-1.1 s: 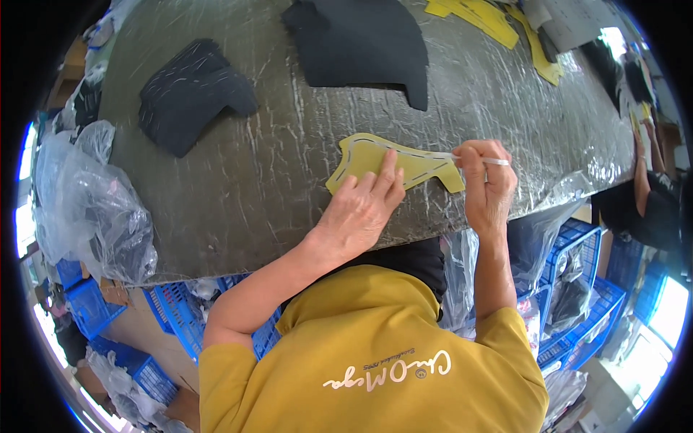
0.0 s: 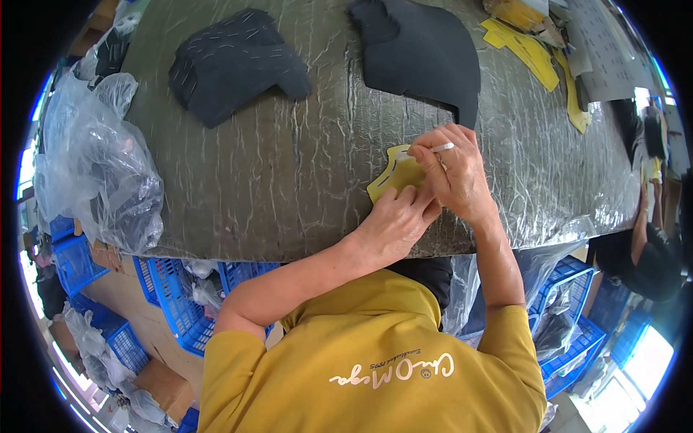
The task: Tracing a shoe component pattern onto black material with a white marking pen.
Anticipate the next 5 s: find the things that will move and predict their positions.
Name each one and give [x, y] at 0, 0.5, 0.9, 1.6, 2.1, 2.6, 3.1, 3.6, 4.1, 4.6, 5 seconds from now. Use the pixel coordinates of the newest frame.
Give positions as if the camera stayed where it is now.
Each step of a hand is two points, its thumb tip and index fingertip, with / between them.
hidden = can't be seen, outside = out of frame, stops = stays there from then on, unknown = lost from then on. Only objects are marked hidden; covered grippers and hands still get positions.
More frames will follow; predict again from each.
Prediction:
yellow pattern template: [401, 176] [404, 173] [407, 174] [417, 173] [421, 174] [422, 173] [426, 169] [555, 153] [524, 156] [513, 167] [437, 178]
white marking pen: [435, 149] [448, 146] [461, 162] [492, 188] [507, 196] [505, 178] [510, 199] [548, 204] [545, 205] [547, 209] [522, 208]
black shoe material piece: hidden hidden hidden hidden hidden hidden hidden [433, 180] [234, 81] [239, 75] [239, 75]
black shoe material piece: [422, 58] [422, 58] [422, 58] [422, 58] [422, 58] [422, 58] [422, 58] [422, 58] [422, 58] [428, 111] [419, 217]
left hand: [414, 218]/[431, 201] [411, 217]/[430, 198] [409, 216]/[429, 193] [400, 215]/[428, 186] [397, 212]/[429, 184] [408, 213]/[428, 187] [417, 212]/[436, 180] [393, 195]/[390, 172] [197, 112]/[178, 99] [398, 150]/[417, 117] [369, 202]/[367, 164]
right hand: [417, 151]/[418, 154] [429, 141]/[427, 145] [445, 151]/[444, 155] [476, 176]/[475, 178] [494, 183]/[493, 185] [500, 184]/[500, 180] [492, 195]/[496, 196] [554, 205]/[549, 195] [549, 208]/[545, 199] [544, 210]/[542, 195] [505, 204]/[502, 194]

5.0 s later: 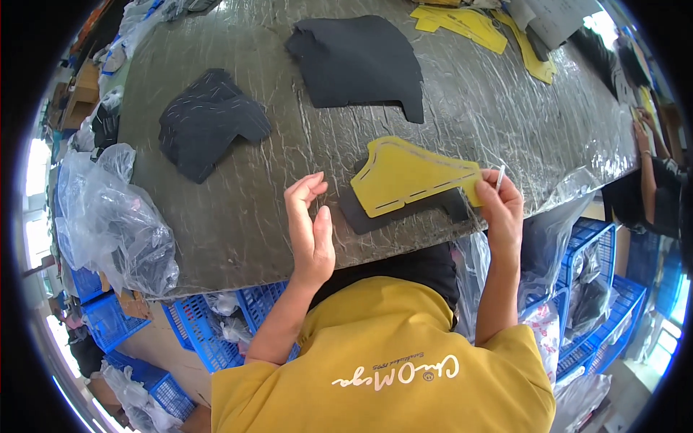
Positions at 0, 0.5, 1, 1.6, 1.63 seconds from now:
yellow pattern template: [406, 174] [392, 192] [394, 194] [400, 178] [400, 179]
white marking pen: [500, 179] [469, 197] [462, 208] [467, 195] [467, 195]
left hand: [338, 212]/[327, 178] [364, 234]/[368, 207] [364, 232]/[373, 211] [365, 218]/[392, 194] [365, 218]/[392, 194]
right hand: [481, 181]/[477, 171] [452, 205]/[457, 190] [450, 223]/[457, 201] [455, 204]/[461, 186] [455, 205]/[460, 187]

